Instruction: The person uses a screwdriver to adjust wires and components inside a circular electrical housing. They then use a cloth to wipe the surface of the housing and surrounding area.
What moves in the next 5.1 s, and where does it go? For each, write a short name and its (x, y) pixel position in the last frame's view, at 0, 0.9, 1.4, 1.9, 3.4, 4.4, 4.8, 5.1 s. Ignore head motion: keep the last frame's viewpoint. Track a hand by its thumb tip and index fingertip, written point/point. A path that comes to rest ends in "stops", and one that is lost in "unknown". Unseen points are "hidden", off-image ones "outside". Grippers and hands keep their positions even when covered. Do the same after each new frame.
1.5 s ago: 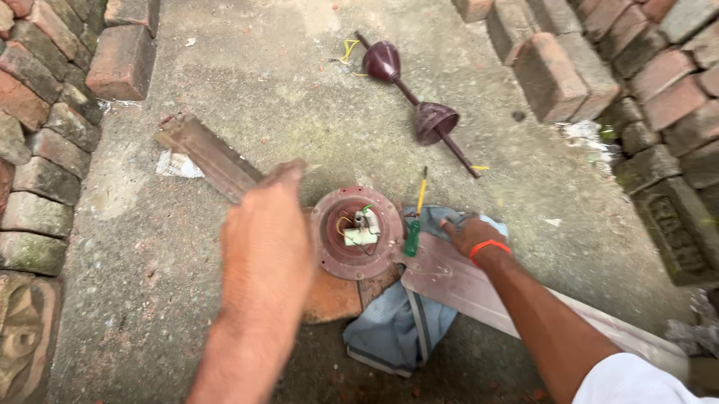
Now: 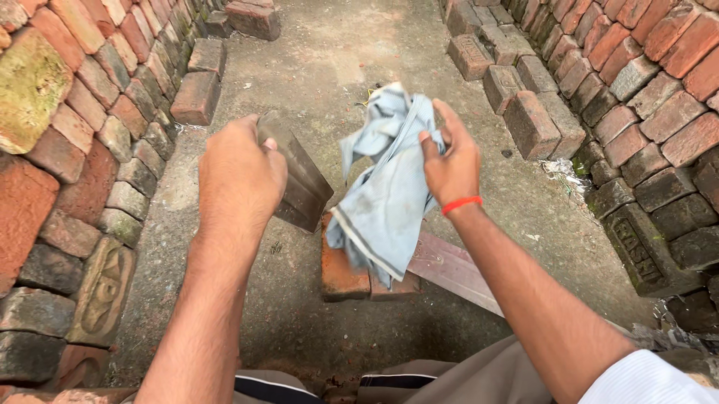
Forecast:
light blue cloth: (388, 185) (439, 224) (436, 247) (409, 263) (396, 254) (398, 238) (396, 244) (389, 244)
dusty beige fan blade: (292, 174) (389, 198) (390, 238) (398, 234) (393, 228) (397, 225) (395, 225) (391, 222)
left hand: (272, 137)/(256, 114) (374, 271)/(406, 240) (361, 293)/(402, 275) (344, 291)/(367, 251) (363, 239)/(369, 247) (366, 238)/(366, 243) (387, 250)/(385, 248) (375, 247)/(380, 243)
right hand: (422, 138)/(436, 105) (483, 190)/(471, 186) (480, 209)/(472, 202) (413, 239)/(415, 223) (407, 270)/(380, 233) (401, 268)/(377, 241) (399, 266)/(389, 221) (399, 253)/(395, 216)

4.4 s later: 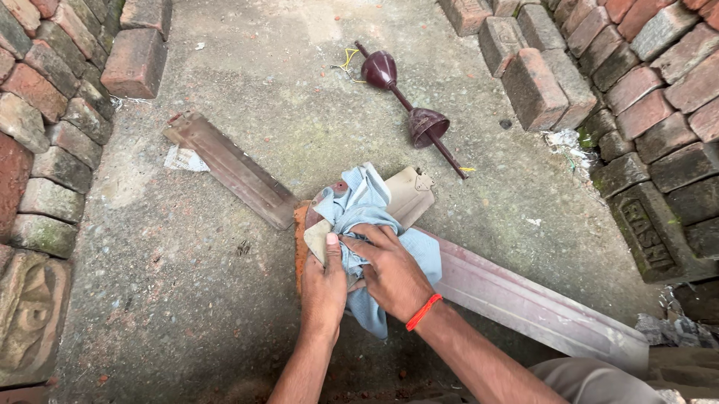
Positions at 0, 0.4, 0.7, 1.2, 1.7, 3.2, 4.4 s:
light blue cloth: (371, 236) (368, 243) (360, 243) (285, 210) (276, 216) (250, 246) (261, 237)
dusty beige fan blade: (371, 218) (368, 219) (363, 216) (261, 178) (258, 184) (242, 226) (246, 220)
left hand: (331, 238)/(335, 240) (357, 252)/(356, 247) (343, 249)/(349, 242) (245, 225)/(240, 218) (251, 229)/(246, 225) (243, 258)/(235, 245) (247, 246)/(195, 242)
right hand: (375, 272)/(346, 240) (372, 271)/(359, 216) (372, 256)/(366, 211) (381, 256)/(402, 215) (386, 268)/(391, 213) (275, 299)/(245, 236) (303, 274)/(260, 226)

